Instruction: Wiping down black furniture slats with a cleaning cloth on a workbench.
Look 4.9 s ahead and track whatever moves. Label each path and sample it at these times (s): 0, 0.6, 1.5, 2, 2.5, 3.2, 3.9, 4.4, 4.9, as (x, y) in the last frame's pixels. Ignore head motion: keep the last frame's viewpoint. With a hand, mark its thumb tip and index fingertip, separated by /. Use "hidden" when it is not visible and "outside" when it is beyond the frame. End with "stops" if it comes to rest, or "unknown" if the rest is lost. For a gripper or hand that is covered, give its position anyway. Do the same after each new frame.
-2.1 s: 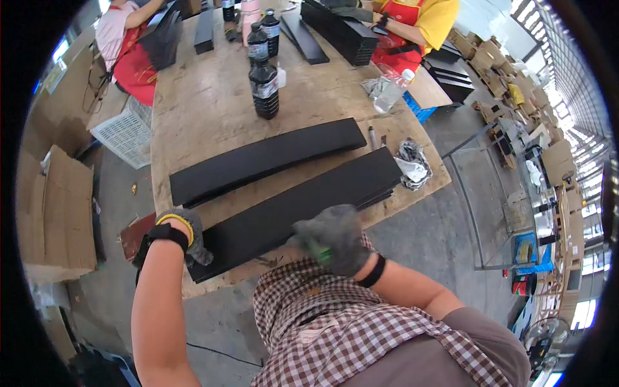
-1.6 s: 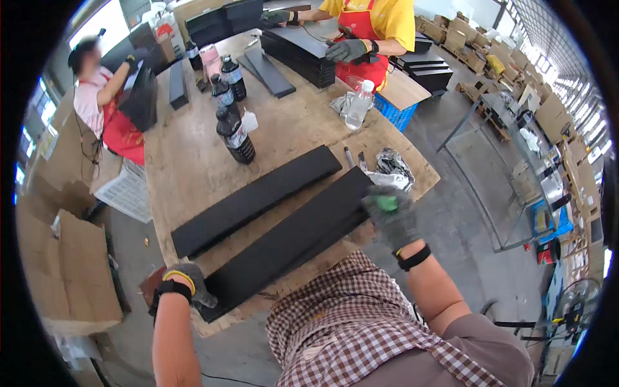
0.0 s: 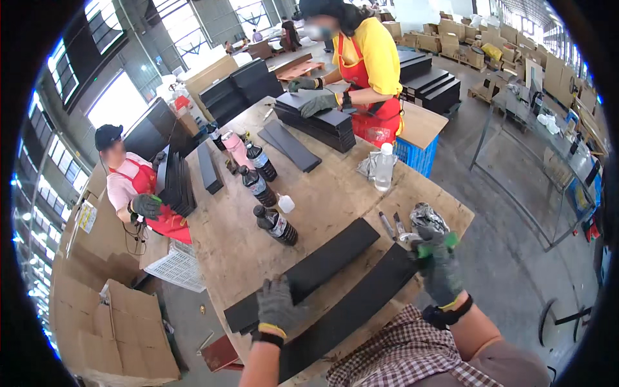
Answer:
small green hand tool: (435, 246) (416, 235) (381, 264) (261, 374) (255, 363) (253, 338) (268, 332) (323, 283) (373, 235)
left hand: (312, 309)/(287, 279) (382, 337)/(343, 309) (353, 351)/(315, 335) (337, 332)/(327, 314) (342, 322)/(324, 309) (342, 332)/(330, 321) (342, 335)/(335, 333) (345, 339)/(334, 335) (356, 337)/(307, 310)
right hand: (437, 237)/(422, 234) (424, 222)/(405, 219) (389, 248)/(363, 251) (271, 379)/(263, 376) (265, 366)/(260, 363) (263, 353)/(259, 339) (281, 342)/(281, 327) (333, 298)/(328, 286) (377, 251)/(376, 239)

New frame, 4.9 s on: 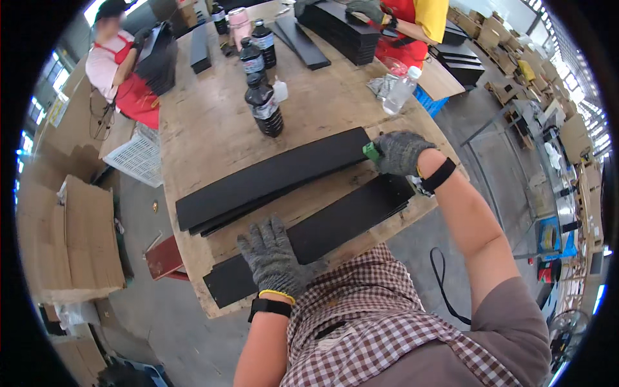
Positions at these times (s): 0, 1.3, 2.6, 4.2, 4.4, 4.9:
small green hand tool: (371, 151) (413, 157) (415, 215) (226, 334) (302, 293) (349, 266)
left hand: (322, 264)/(273, 218) (309, 267)/(266, 217) (309, 263)/(266, 219) (221, 271)/(185, 235) (221, 277)/(185, 234) (214, 276)/(184, 249)
right hand: (372, 170)/(372, 158) (402, 171)/(412, 167) (387, 219)/(392, 207) (234, 314)/(224, 312) (300, 283)/(288, 277) (343, 259)/(333, 244)

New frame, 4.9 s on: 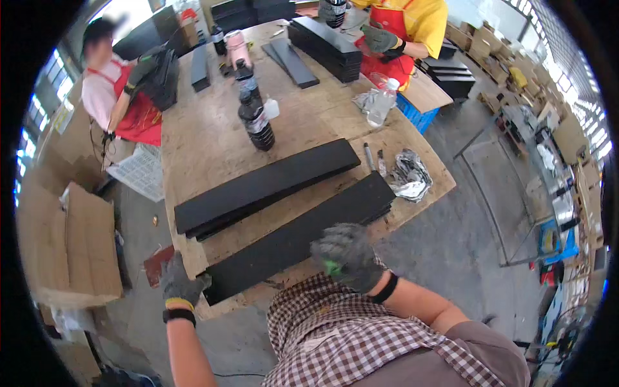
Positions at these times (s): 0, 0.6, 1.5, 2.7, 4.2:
small green hand tool: (333, 267) (279, 292) (343, 248) (401, 174) (366, 169)
left hand: (208, 279)/(181, 253) (255, 259)/(218, 240) (250, 263)/(218, 243) (210, 283)/(189, 276) (234, 292)/(205, 283)
right hand: (327, 261)/(317, 246) (286, 284)/(275, 274) (342, 240)/(338, 231) (388, 177)/(386, 170) (357, 168)/(348, 166)

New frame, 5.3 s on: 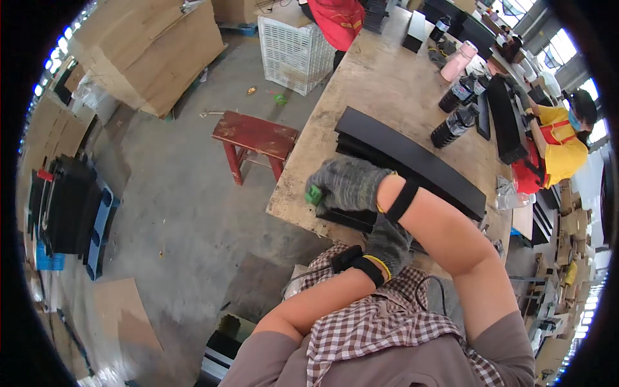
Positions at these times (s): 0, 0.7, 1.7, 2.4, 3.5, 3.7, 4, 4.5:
small green hand tool: (314, 194) (353, 149) (410, 180) (475, 215) (490, 263) (485, 271) (475, 278) (437, 270)
left hand: (417, 242)/(416, 211) (413, 234)/(417, 208) (406, 242)/(414, 223) (401, 240)/(407, 222) (395, 238)/(400, 220) (395, 237)/(401, 220) (396, 238)/(401, 220) (404, 237)/(408, 222)
right hand: (326, 196)/(324, 187) (348, 170)/(352, 163) (414, 201)/(418, 192) (470, 227)/(471, 219) (483, 259)/(485, 258) (475, 260)/(474, 261) (467, 266)/(467, 261) (428, 259)/(434, 253)

